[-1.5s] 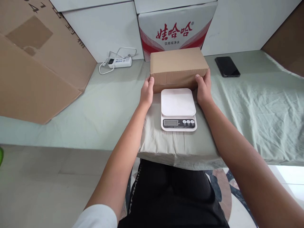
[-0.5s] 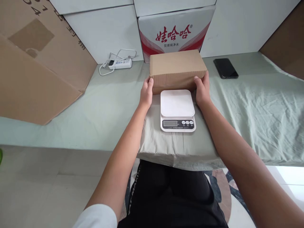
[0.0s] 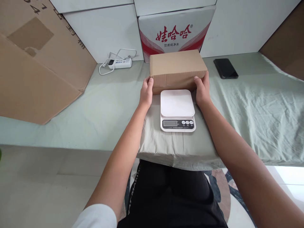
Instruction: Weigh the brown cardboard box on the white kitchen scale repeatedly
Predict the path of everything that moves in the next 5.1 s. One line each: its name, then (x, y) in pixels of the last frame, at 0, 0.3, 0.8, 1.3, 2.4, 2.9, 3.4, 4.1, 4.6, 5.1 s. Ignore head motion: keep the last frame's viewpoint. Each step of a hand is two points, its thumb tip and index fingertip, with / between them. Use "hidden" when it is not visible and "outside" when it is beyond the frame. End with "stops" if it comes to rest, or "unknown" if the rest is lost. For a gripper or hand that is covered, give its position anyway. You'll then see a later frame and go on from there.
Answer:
small brown cardboard box: (178, 70) (178, 70) (178, 70) (178, 70) (178, 72) (177, 71) (177, 65) (176, 64) (177, 65) (180, 72)
right hand: (194, 76)/(195, 69) (195, 75)/(195, 68) (195, 75)/(195, 69) (194, 76)/(195, 68) (194, 77)/(195, 70) (193, 79)/(195, 70) (189, 83)/(199, 64) (191, 81)/(198, 62) (193, 80)/(199, 61) (199, 79)/(206, 60)

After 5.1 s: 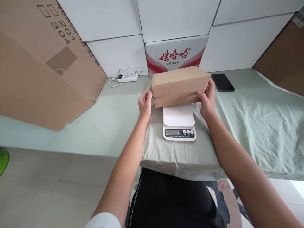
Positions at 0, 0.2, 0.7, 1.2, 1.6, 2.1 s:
small brown cardboard box: (180, 86) (180, 86) (181, 86) (181, 86) (182, 85) (188, 94)
right hand: (197, 93)/(203, 77) (198, 93)/(203, 77) (198, 92)/(206, 74) (199, 92)/(201, 78) (202, 92)/(209, 74) (215, 108)/(225, 87)

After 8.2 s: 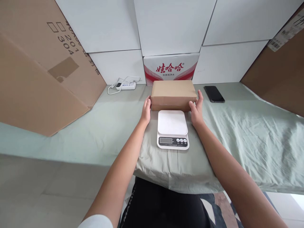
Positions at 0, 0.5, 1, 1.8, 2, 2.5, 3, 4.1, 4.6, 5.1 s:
small brown cardboard box: (173, 95) (174, 96) (174, 95) (178, 92) (178, 103) (180, 111) (179, 111) (174, 94) stops
left hand: (148, 97)/(152, 95) (146, 97)/(149, 94) (148, 98)/(150, 95) (150, 106)/(153, 95) (146, 120)/(150, 106) (146, 127)/(150, 114) (146, 126)/(150, 113) (150, 97)/(155, 97) stops

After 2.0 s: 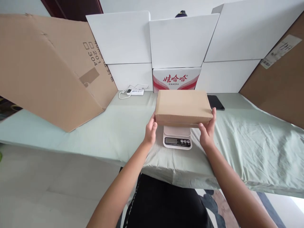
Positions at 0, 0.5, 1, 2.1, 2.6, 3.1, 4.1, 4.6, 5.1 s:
small brown cardboard box: (183, 108) (184, 115) (183, 115) (178, 101) (178, 101) (178, 101) (182, 115) (183, 114) (182, 98)
left hand: (155, 121)/(158, 110) (155, 127)/(158, 117) (155, 126)/(158, 116) (158, 103)/(161, 102) (157, 103)/(161, 103) (157, 103)/(159, 102) (153, 125)/(159, 117) (152, 125)/(158, 115) (162, 105)/(164, 99)
right hand: (197, 124)/(212, 107) (200, 128)/(209, 114) (203, 127)/(209, 114) (191, 106)/(196, 98) (191, 106)/(196, 97) (191, 107)/(196, 97) (199, 128)/(208, 113) (207, 125)/(211, 111) (198, 105)/(203, 93)

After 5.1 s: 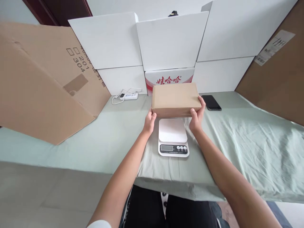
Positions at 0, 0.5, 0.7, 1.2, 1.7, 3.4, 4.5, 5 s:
left hand: (154, 109)/(157, 102) (154, 109)/(157, 104) (154, 109)/(157, 105) (152, 109)/(155, 106) (148, 116)/(154, 107) (152, 109)/(157, 102) (148, 107)/(152, 105) (151, 108)/(157, 106)
right hand: (192, 107)/(197, 94) (188, 108)/(190, 98) (187, 108)/(191, 98) (188, 108)/(192, 98) (189, 115)/(200, 97) (199, 103)/(201, 89) (197, 106)/(201, 98) unknown

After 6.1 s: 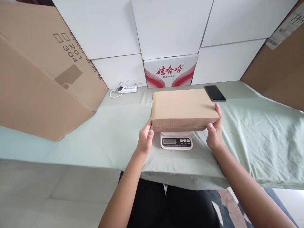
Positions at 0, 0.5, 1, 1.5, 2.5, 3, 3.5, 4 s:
small brown cardboard box: (183, 110) (182, 110) (186, 89) (178, 93) (176, 96) (178, 89) (182, 110) (182, 109)
left hand: (152, 128)/(157, 114) (151, 127)/(155, 113) (145, 112)/(154, 97) (155, 103)/(159, 98) (145, 101)/(150, 98) (151, 104)/(157, 96) (149, 127)/(158, 115) (149, 125)/(158, 115)
right hand: (207, 124)/(214, 104) (208, 123)/(215, 103) (213, 108)/(222, 82) (197, 100)/(201, 84) (194, 102)/(199, 89) (196, 106)/(206, 85) (203, 126)/(214, 106) (203, 124)/(214, 104)

